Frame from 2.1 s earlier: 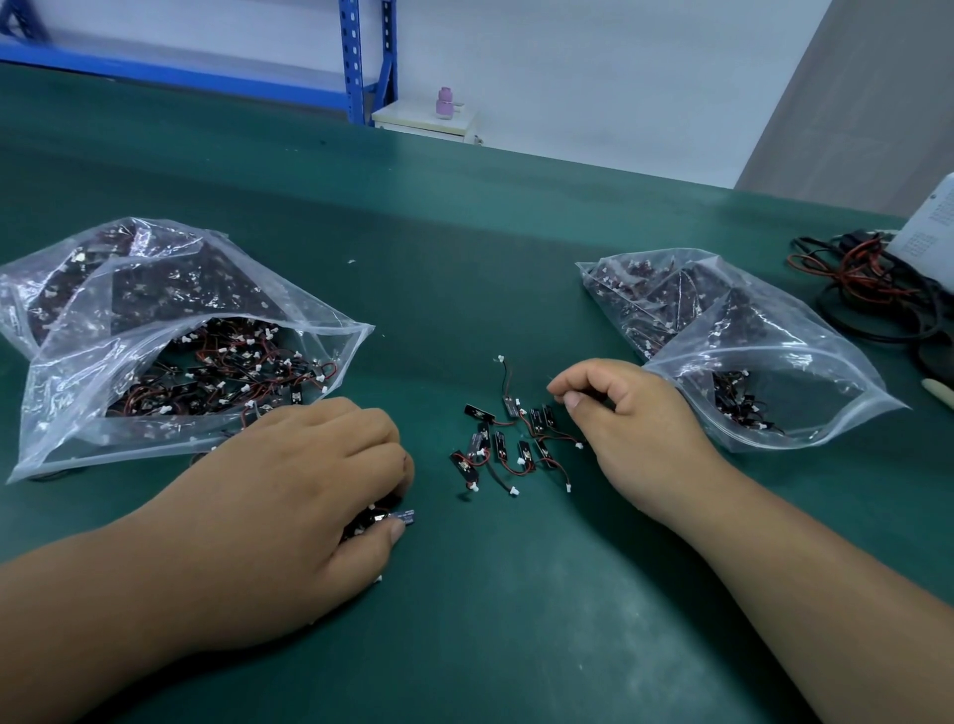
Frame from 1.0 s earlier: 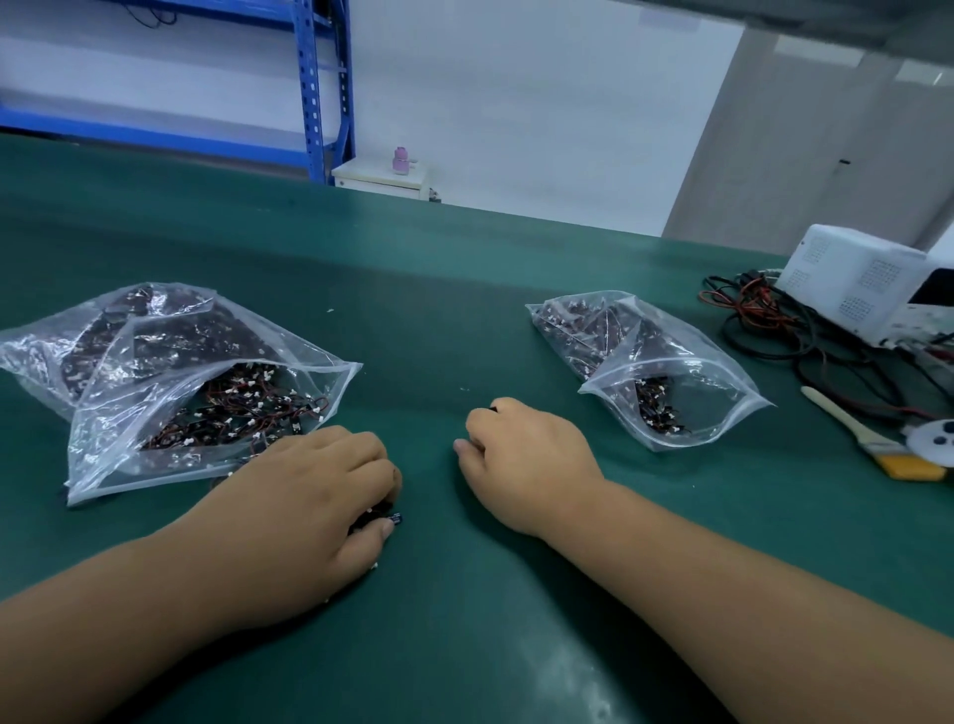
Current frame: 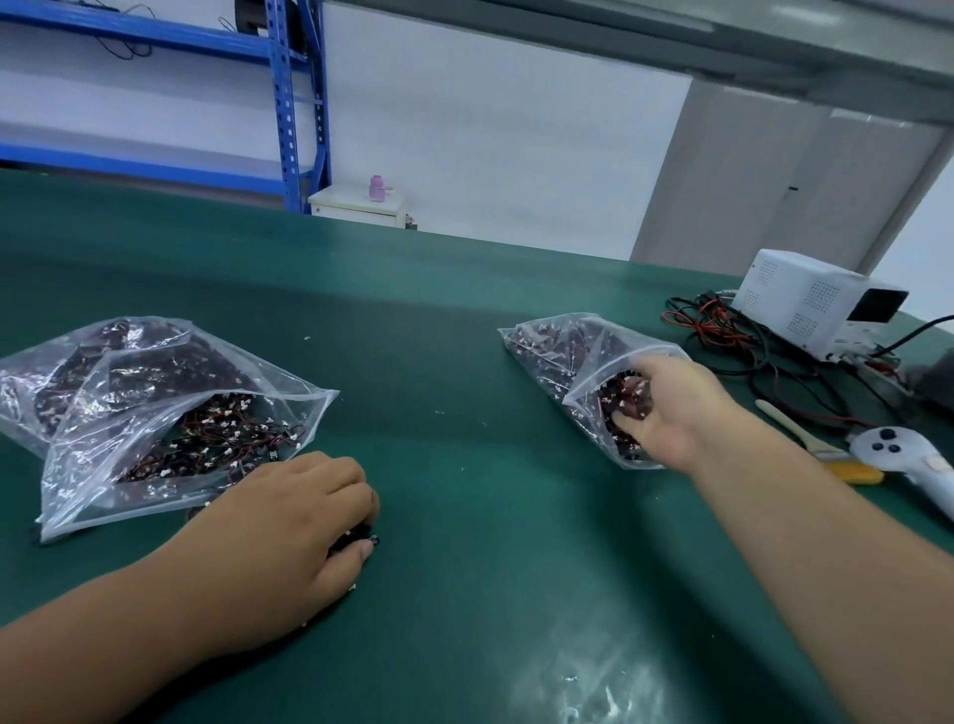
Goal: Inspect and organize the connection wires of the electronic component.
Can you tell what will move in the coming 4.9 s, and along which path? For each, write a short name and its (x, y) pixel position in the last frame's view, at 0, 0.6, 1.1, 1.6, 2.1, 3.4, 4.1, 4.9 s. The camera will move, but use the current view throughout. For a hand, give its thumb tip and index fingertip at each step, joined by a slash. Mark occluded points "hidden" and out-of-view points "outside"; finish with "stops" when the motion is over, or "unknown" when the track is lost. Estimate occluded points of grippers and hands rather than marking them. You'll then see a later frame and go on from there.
tangled bundle of wired components: (355, 537) hidden hidden (374, 491) (439, 454) (398, 458) (371, 477) (396, 480)
left hand: (373, 545)/(363, 540) (371, 522)/(378, 507) (351, 477)/(371, 448) (379, 520)/(399, 439) (345, 488)/(350, 484) (389, 384)/(450, 424) (379, 422)/(402, 437) (408, 440)/(425, 448)
right hand: (618, 365)/(613, 355) (400, 539)/(442, 505) (302, 550)/(301, 504) (378, 455)/(361, 474) (434, 432)/(421, 438) (401, 434)/(394, 412) (415, 444)/(409, 418) (433, 428)/(424, 439)

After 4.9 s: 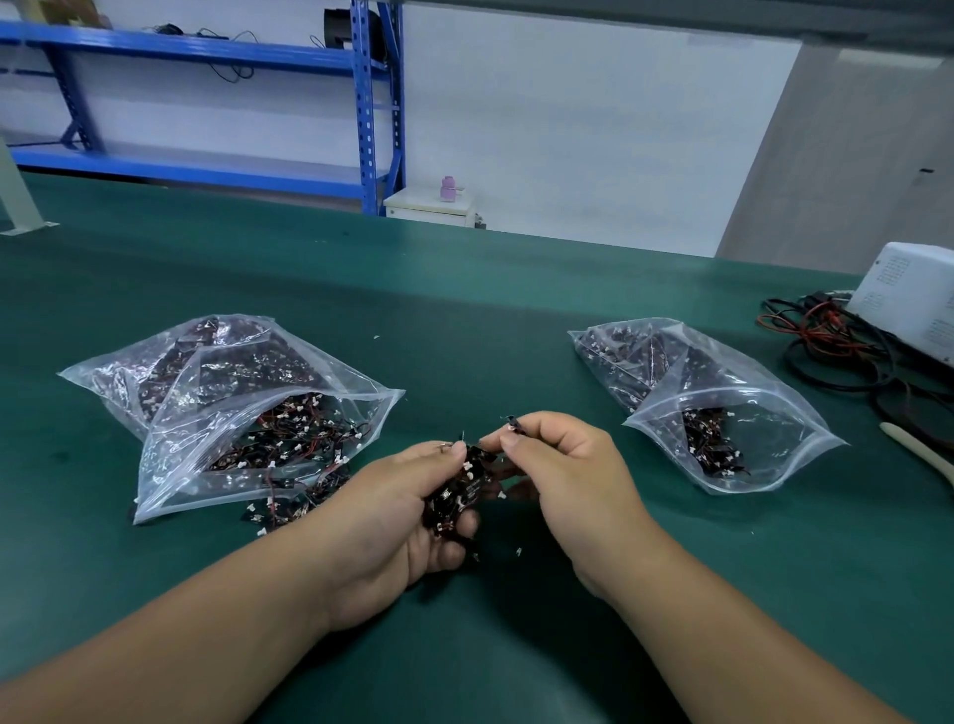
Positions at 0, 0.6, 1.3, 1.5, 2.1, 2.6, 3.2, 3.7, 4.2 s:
tangled bundle of wired components: (458, 490) (433, 486) (432, 490) (433, 493) (433, 495) (432, 495) (436, 495) (436, 493) (451, 500)
left hand: (470, 448)/(488, 457) (463, 429)/(469, 458) (464, 437)/(463, 461) (464, 438)/(464, 462) (468, 444)/(467, 461) (469, 443)/(465, 460) (469, 433)/(469, 460) (462, 424)/(469, 462) (476, 439)/(487, 474)
right hand: (497, 437)/(487, 448) (532, 429)/(529, 442) (550, 407)/(545, 421) (545, 412)/(542, 414) (542, 423)/(541, 422) (564, 391)/(566, 410) (475, 529)/(502, 518) (517, 450)/(532, 455) (512, 439)/(510, 448)

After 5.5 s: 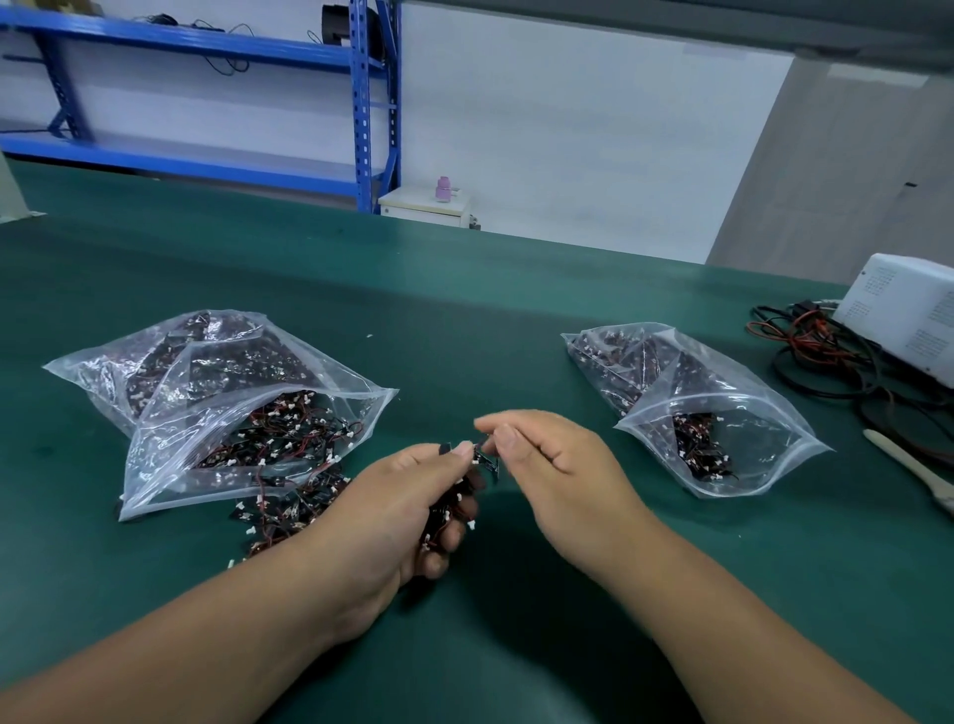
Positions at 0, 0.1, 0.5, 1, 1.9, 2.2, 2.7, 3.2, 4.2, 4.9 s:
left hand: (473, 446)/(481, 480) (469, 436)/(484, 478) (466, 436)/(488, 475) (459, 442)/(471, 462) (471, 440)/(482, 466) (470, 446)/(453, 461) (463, 434)/(449, 463) (469, 439)/(469, 468) (481, 442)/(501, 478) (477, 467)/(487, 472)
right hand: (500, 432)/(471, 440) (473, 454)/(442, 454) (469, 467)/(473, 477) (517, 427)/(518, 439) (484, 447)/(487, 460) (538, 409)/(531, 418) (518, 458)/(509, 444) (529, 430)/(526, 437) (481, 458)/(482, 467) (541, 449)/(528, 444)

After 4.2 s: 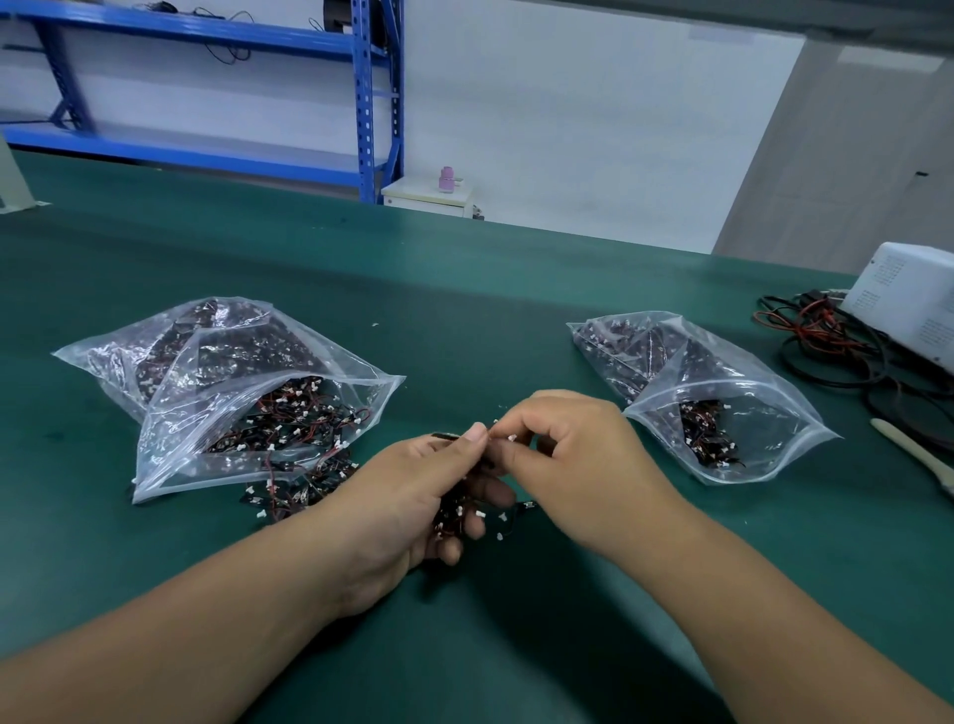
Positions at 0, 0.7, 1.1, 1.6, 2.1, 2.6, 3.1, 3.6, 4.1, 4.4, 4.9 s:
left hand: (491, 427)/(510, 463) (485, 452)/(495, 458) (489, 455)/(503, 468) (484, 449)/(481, 451) (483, 449)/(485, 455) (478, 446)/(475, 449) (479, 454)/(478, 472) (476, 450)/(486, 468) (472, 441)/(483, 467) stops
right hand: (489, 443)/(491, 452) (549, 435)/(536, 430) (486, 449)/(494, 450) (524, 418)/(538, 435) (492, 436)/(511, 456) (505, 450)/(513, 460) (517, 426)/(507, 427) (567, 431)/(541, 442) (591, 469)/(570, 465) (599, 463)/(576, 462) (580, 476)/(586, 479)

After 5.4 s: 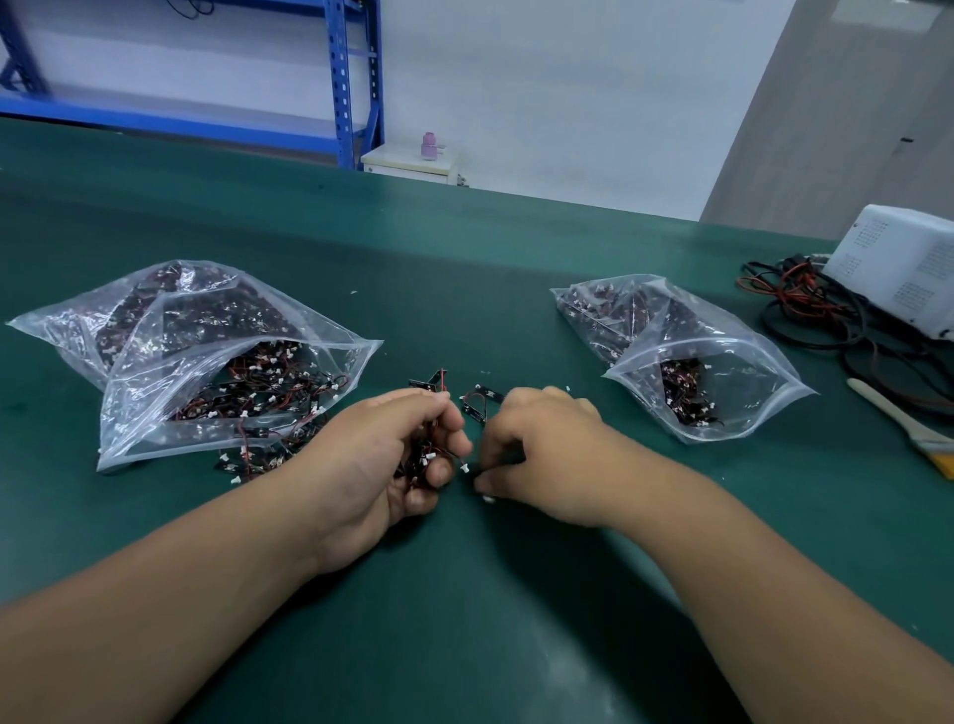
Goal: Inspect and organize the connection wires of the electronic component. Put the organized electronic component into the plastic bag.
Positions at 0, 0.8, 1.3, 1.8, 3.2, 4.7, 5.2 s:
small cluster of black wired components: (484, 418) (517, 441) stops
right hand: (462, 485)/(482, 472) (542, 476)/(520, 396) (541, 452)/(534, 379) (534, 461)/(526, 436) (517, 422)/(514, 365) (642, 369)/(680, 385) (646, 373)/(675, 397)

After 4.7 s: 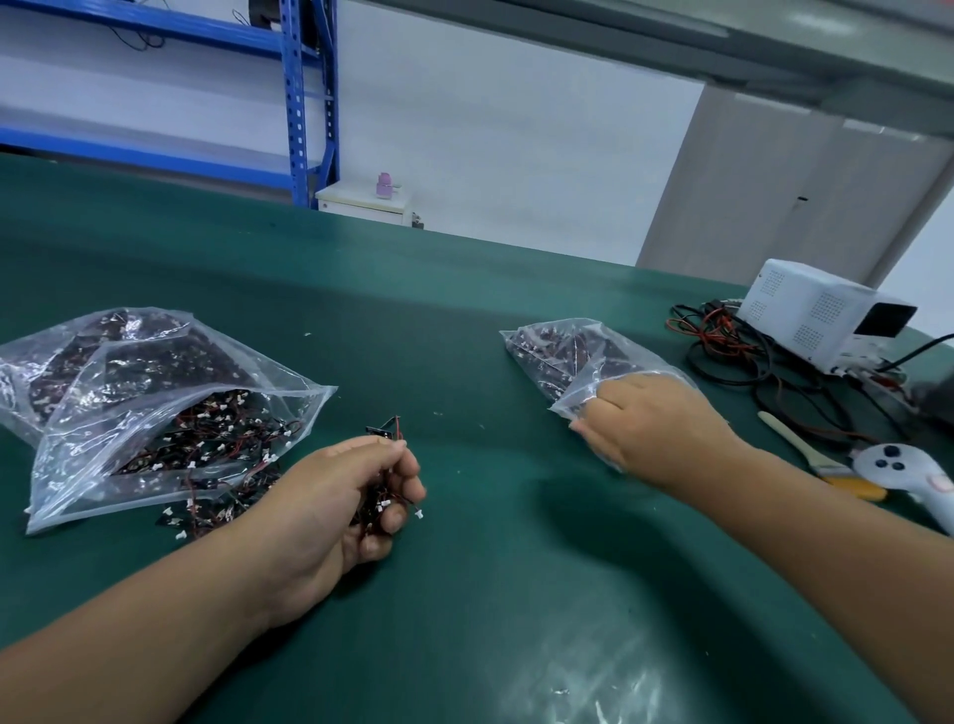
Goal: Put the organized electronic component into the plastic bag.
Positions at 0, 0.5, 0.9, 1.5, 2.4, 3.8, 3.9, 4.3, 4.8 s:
tangled bundle of wired components: (379, 496) (379, 501) (420, 538) (406, 502) (397, 484) (402, 499) hidden hidden hidden
black component with short wire: hidden hidden (416, 455) (494, 449) hidden (520, 457) (510, 473) (507, 449) (486, 446)
left hand: (405, 451)/(413, 472) (407, 455)/(415, 477) (434, 502)/(442, 528) (443, 516)/(452, 495) (428, 492)/(440, 447) (403, 515)/(442, 485) (420, 522)/(462, 493) (379, 598)/(387, 557) (353, 514)/(352, 500)
right hand: (580, 411)/(613, 424) (583, 414)/(609, 435) (412, 471)/(400, 446) (484, 464)/(474, 446) (418, 483)/(430, 493) (516, 479)/(499, 441) (524, 484)/(496, 451) (494, 449)/(488, 448) (495, 465)/(480, 439)

